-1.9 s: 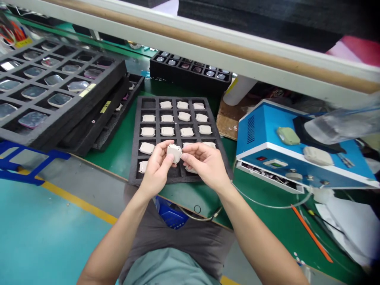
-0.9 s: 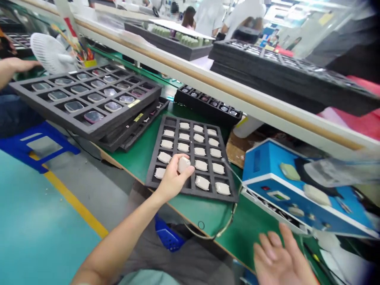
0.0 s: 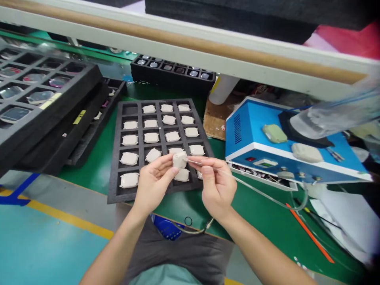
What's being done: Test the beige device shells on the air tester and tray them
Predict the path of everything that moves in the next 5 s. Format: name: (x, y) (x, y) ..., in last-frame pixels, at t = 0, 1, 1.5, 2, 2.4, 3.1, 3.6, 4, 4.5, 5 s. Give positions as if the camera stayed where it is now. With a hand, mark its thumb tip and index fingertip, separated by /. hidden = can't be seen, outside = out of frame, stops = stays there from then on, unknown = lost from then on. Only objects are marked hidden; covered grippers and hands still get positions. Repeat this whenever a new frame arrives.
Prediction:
left hand: (182, 167)/(178, 155) (182, 168)/(180, 156) (184, 168)/(180, 156) (184, 167)/(178, 154) (185, 166)/(177, 153) (185, 165)/(177, 154) (185, 165)/(177, 154) (185, 165)/(177, 154) (185, 166)/(177, 154) (174, 162)/(172, 151)
right hand: (205, 167)/(200, 164) (205, 165)/(198, 160) (205, 166)/(198, 162) (205, 163)/(196, 158) (204, 162)/(196, 157) (205, 162)/(195, 157) (206, 162)/(195, 157) (205, 162)/(195, 157) (204, 162)/(196, 157) (206, 167)/(198, 162)

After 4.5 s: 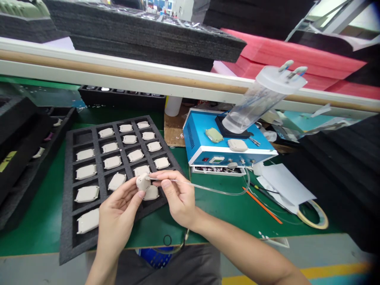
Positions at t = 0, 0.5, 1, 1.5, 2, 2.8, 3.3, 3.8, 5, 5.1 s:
beige device shell: (143, 182) (141, 183) (128, 197) (116, 211) stops
beige device shell: (58, 123) (58, 123) hidden hidden hidden (141, 176) (152, 179) stops
clear air tube: (211, 190) (218, 200) (231, 204) (217, 206) (204, 197) (223, 202) (219, 200) stops
left hand: (148, 190)/(141, 179) (136, 189)/(135, 177) (128, 216)/(132, 200) (76, 122)/(79, 123) (83, 107)/(77, 105) (144, 178)/(139, 172) (156, 182)/(154, 172) stops
right hand: (163, 181)/(156, 178) (166, 185)/(159, 182) (168, 186)/(161, 186) (165, 188)/(157, 190) (164, 189)/(155, 190) (175, 180)/(167, 178) stops

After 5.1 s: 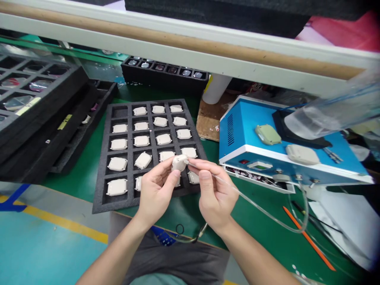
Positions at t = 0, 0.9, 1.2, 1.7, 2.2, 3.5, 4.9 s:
clear air tube: (259, 208) (259, 208) (260, 208) (255, 207) (248, 204) (248, 205) (243, 200)

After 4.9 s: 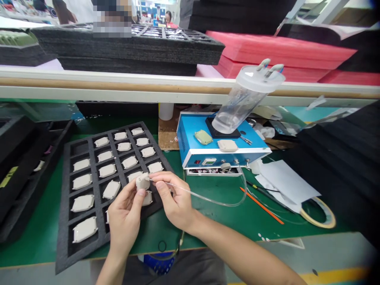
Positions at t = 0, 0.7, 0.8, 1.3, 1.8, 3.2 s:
beige device shell: (109, 216) (109, 216) (109, 216) (109, 216) (95, 243) hidden
beige device shell: (142, 182) (76, 150) (76, 155) (69, 158) outside hidden
clear air tube: (208, 199) (201, 224) stops
black foam tray of beige shells: (117, 178) (117, 178) (117, 178) (121, 176) (93, 189) hidden
left hand: (145, 187)/(141, 178) (83, 143)/(82, 141) (85, 144)/(82, 142) (70, 199)/(61, 188) outside unknown

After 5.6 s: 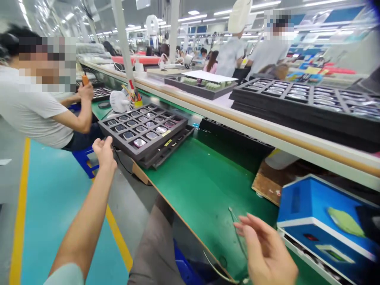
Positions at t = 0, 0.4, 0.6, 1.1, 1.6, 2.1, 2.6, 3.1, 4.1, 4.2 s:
black foam tray of watch cases: (142, 127) (139, 127) (142, 128) (211, 191) (201, 173) (199, 177) stops
purple watch case: (140, 142) (142, 145) (154, 146) (247, 240) (215, 214) (218, 217) (223, 198) (177, 149) (130, 131) (129, 131)
purple watch case: (169, 123) (188, 135) (203, 144) (252, 174) (235, 173) (235, 172) (243, 162) (239, 167) (166, 115) (155, 117)
left hand: (110, 134)/(105, 134) (105, 110)/(104, 111) (105, 121)/(105, 118) (163, 185)/(166, 176) (184, 196)/(189, 192) (193, 204)/(200, 204) (218, 221)/(217, 221) (172, 151)/(179, 154) (130, 137)/(134, 135) (132, 145)/(134, 139)
right hand: (246, 230)/(251, 218) (157, 139)/(164, 139) (161, 138)/(166, 135) (264, 223)/(271, 206) (236, 208)/(239, 198) (232, 178)/(229, 171) (242, 167)/(241, 161) (236, 170)/(235, 166) (160, 120)/(163, 118) (150, 119)/(155, 119)

